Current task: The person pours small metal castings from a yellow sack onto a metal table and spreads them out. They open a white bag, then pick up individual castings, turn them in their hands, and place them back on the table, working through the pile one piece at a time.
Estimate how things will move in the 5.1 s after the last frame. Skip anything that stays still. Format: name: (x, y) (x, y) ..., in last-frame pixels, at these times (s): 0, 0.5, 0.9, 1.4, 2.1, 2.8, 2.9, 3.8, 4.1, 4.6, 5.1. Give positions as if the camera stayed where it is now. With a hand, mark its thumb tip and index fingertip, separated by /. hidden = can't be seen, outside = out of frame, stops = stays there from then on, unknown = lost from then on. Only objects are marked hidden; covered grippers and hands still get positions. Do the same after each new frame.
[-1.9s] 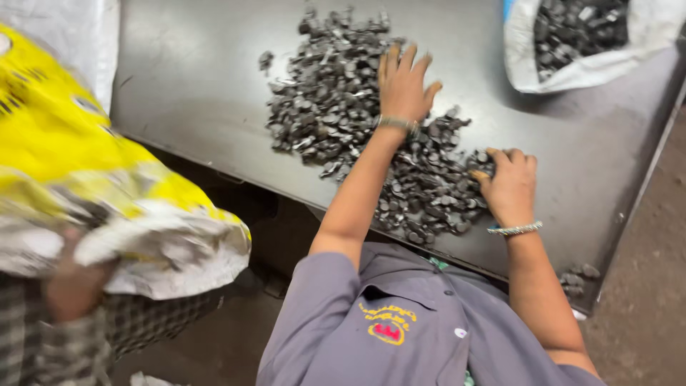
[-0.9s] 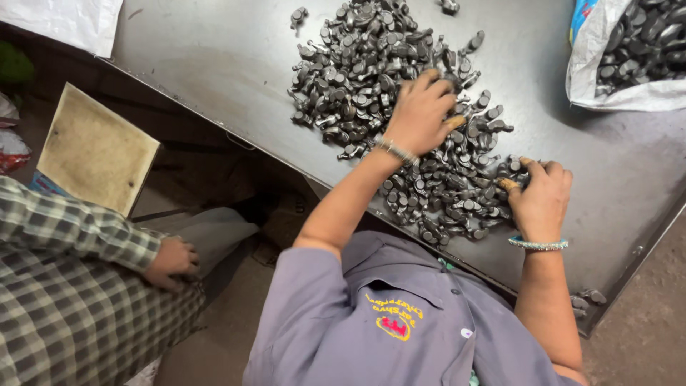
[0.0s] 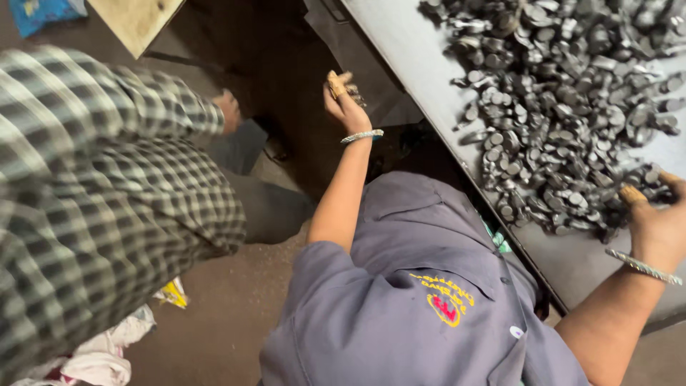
white woven bag: (359, 70) (359, 70) (359, 70) (359, 70) (359, 70) (359, 70) (348, 74) (233, 32) outside (444, 6) (479, 63)
left hand: (335, 70)/(341, 63) (399, 143)/(398, 148) (426, 124)/(432, 126) (415, 121)/(410, 121) (414, 111)/(409, 107) (379, 80)/(376, 84) (371, 82)/(366, 87) (249, 49)/(238, 37) outside (465, 197)/(460, 187) (430, 235)/(431, 231)
right hand: (622, 193)/(655, 176) (632, 188)/(668, 178) (642, 182)/(676, 186) unknown

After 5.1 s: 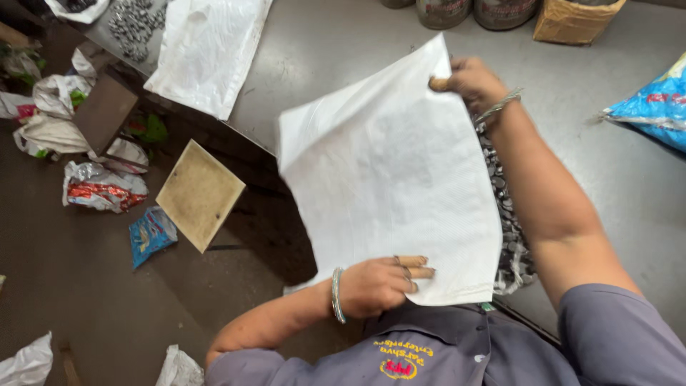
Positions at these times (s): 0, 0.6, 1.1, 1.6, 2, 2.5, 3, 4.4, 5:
white woven bag: (394, 182) (369, 129) (363, 118) (360, 130) (354, 128) (369, 140) (393, 133) (381, 130) (410, 151)
left hand: (385, 298)/(384, 295) (266, 138)/(264, 144) (287, 104)/(280, 99) (424, 150)/(417, 121) (435, 162)/(440, 115) (420, 189)/(427, 153) (494, 219)/(469, 161) (485, 130)/(467, 100) (413, 137)/(419, 129)
right hand: (427, 75)/(428, 67) (513, 206)/(510, 189) (447, 185)/(472, 161) (435, 199)/(443, 169) (421, 220)/(427, 199) (474, 132)/(474, 124) (498, 134)/(522, 101) (501, 134)/(492, 130) (518, 104)/(512, 117)

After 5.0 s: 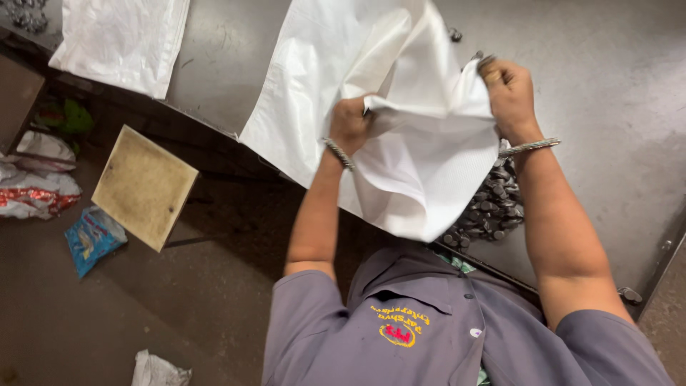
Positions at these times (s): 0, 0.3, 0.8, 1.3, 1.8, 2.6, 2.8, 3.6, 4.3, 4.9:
white woven bag: (375, 118) (384, 111) (447, 154) outside (661, 137) (621, 157) (647, 158) (623, 114) (574, 142) outside
left hand: (379, 102)/(384, 94) (359, 110)/(346, 128) (481, 89)/(488, 104) (593, 297)/(603, 181) (434, 134)/(446, 101) (464, 88)/(474, 80) (481, 151)/(501, 134) (479, 121)/(494, 106) (511, 133)/(501, 145) (557, 144)/(511, 56)
right hand: (482, 60)/(476, 75) (506, 80)/(506, 80) (551, 99)/(591, 53) outside outside outside outside (547, 178)/(567, 142) (655, 122)/(626, 125) outside

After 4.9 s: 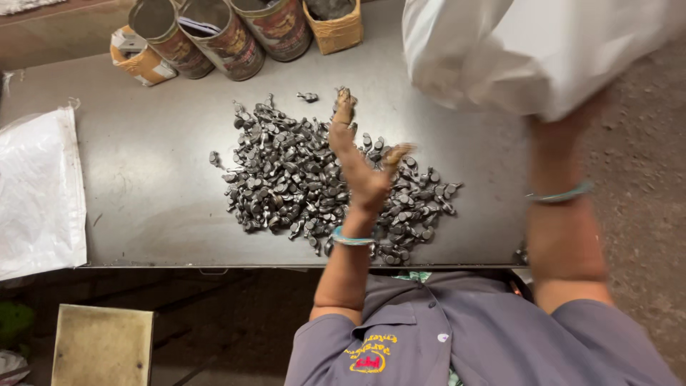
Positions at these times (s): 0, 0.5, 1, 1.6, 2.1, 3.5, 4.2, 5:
white woven bag: (525, 48) (467, 92) (462, 117) (481, 118) (461, 105) (472, 96) (448, 88) (449, 110)
left hand: (411, 146)/(344, 97) (412, 117)/(367, 89) (418, 119)/(411, 123) (390, 154)/(387, 152) (429, 148)/(392, 104) (455, 82)/(432, 47) (436, 63)/(406, 33) (387, 85)/(395, 97)
right hand: (619, 59)/(578, 28) (556, 132)/(562, 109) (541, 97)/(518, 93) (587, 131)/(583, 125) (604, 142)/(613, 132) (418, 135)/(414, 111) (398, 149)/(395, 126) (545, 73)/(517, 72)

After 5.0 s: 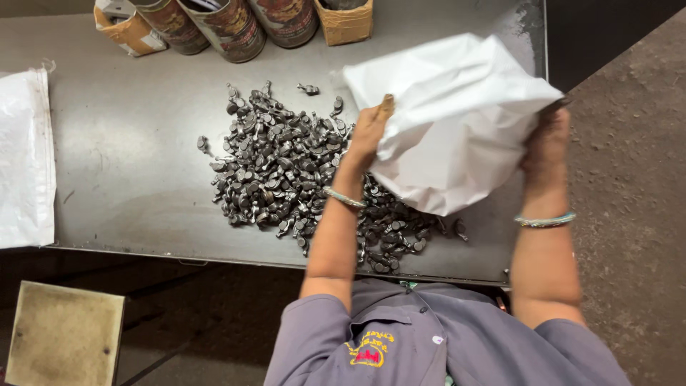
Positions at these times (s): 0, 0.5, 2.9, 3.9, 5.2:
white woven bag: (452, 120) (493, 64) (458, 139) stops
pile of small metal castings: (311, 177) (311, 177) (311, 177) (323, 179) (326, 176)
left hand: (393, 88)/(399, 100) (385, 61)/(390, 83) (404, 131)/(405, 101) (370, 242)/(372, 205) (397, 229)/(391, 208)
right hand: (554, 96)/(525, 90) (614, 52)/(594, 78) (495, 169)/(566, 144) (405, 250)/(391, 224) (498, 221)/(519, 203)

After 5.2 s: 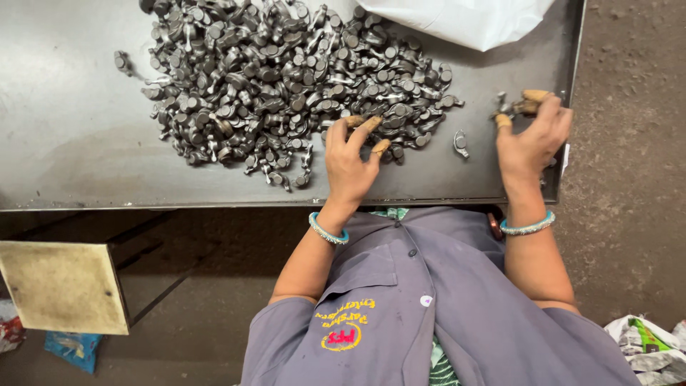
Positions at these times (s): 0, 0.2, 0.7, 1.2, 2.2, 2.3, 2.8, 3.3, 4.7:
small metal casting: (506, 106) (520, 100) stops
small metal casting: (461, 144) (461, 144) (451, 145) (430, 146) (415, 161) (430, 145) hidden hidden hidden
small metal casting: hidden hidden hidden hidden hidden hidden (416, 146) (435, 148) hidden
left hand: (383, 143)/(375, 120) (384, 146)/(378, 123) (417, 158)/(411, 133) (416, 160)/(403, 143) (402, 175)/(406, 161) (402, 171)/(403, 155) (393, 153)/(387, 136) (397, 152)/(395, 134) outside
right hand: (500, 121)/(527, 98) (478, 132)/(500, 117) (460, 140)/(468, 120) (448, 143)/(448, 116) (428, 162)/(428, 141) (438, 139)/(442, 120) (425, 159)/(427, 138) (437, 151)/(446, 137) (425, 162)/(429, 145)

